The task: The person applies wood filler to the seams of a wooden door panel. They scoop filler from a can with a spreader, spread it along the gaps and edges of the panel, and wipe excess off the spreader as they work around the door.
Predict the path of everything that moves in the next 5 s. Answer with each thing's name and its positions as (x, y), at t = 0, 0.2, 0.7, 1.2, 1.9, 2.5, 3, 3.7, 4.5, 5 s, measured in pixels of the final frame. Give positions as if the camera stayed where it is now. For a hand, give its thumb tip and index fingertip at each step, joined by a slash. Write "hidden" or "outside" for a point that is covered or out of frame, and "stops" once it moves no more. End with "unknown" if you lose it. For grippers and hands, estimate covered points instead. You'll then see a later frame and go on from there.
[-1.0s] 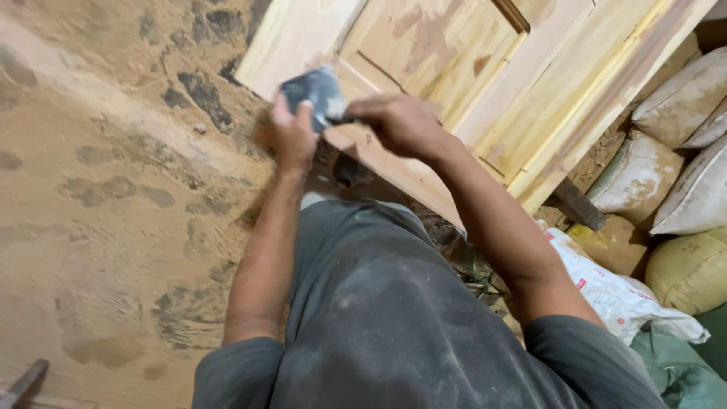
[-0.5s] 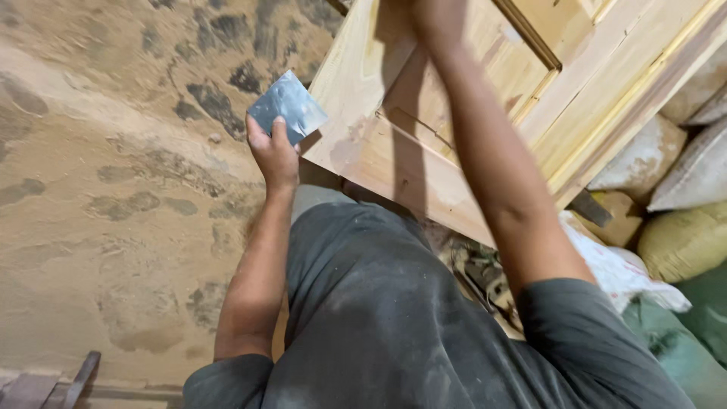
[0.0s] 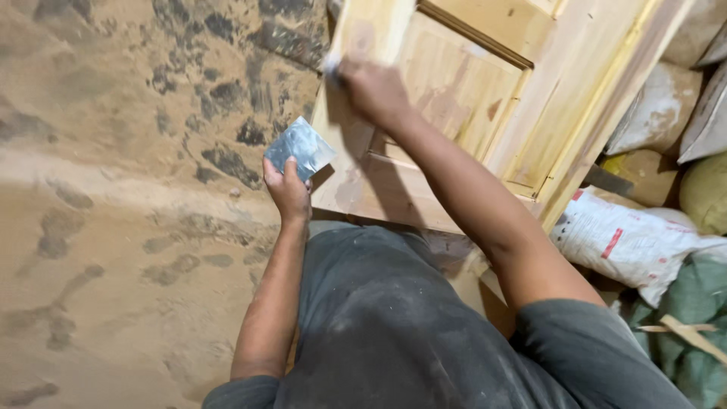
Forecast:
square metal putty plate: (300, 150) (313, 135) (349, 116) (309, 135) (211, 65) outside outside outside outside outside
black filler spreader: (335, 74) (350, 98) (407, 153) (405, 165) (223, 119) outside outside outside outside outside
left hand: (292, 157)/(286, 147) (304, 139)/(301, 127) (335, 119)/(338, 106) (294, 139)/(295, 123) (190, 53)/(198, 39) outside outside outside outside outside
right hand: (350, 80)/(350, 76) (359, 113)/(348, 97) (406, 160)/(404, 143) (402, 168)/(399, 160) (251, 145)/(223, 114) outside outside outside outside outside

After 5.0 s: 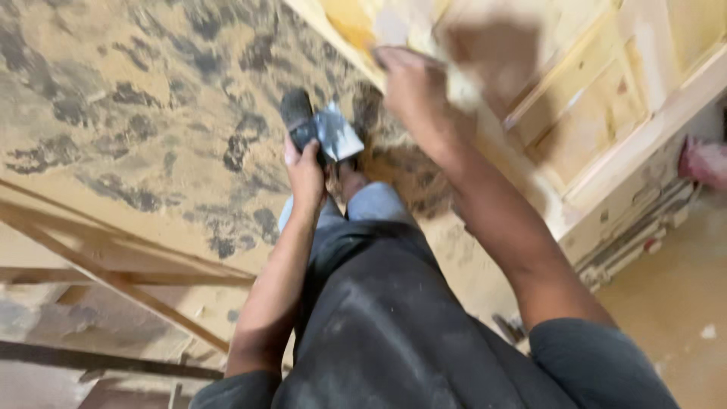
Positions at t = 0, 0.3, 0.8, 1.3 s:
square metal putty plate: (327, 133) (326, 124) (318, 104) (306, 94)
black filler spreader: (389, 58) (361, 74) (377, 127) (376, 147)
left hand: (315, 140)/(306, 123) (315, 131)/(305, 115) (308, 117)/(300, 96) (296, 109)/(284, 89)
right hand: (391, 58)/(378, 40) (369, 71)/(363, 57) (383, 126)/(375, 111) (386, 154)/(374, 142)

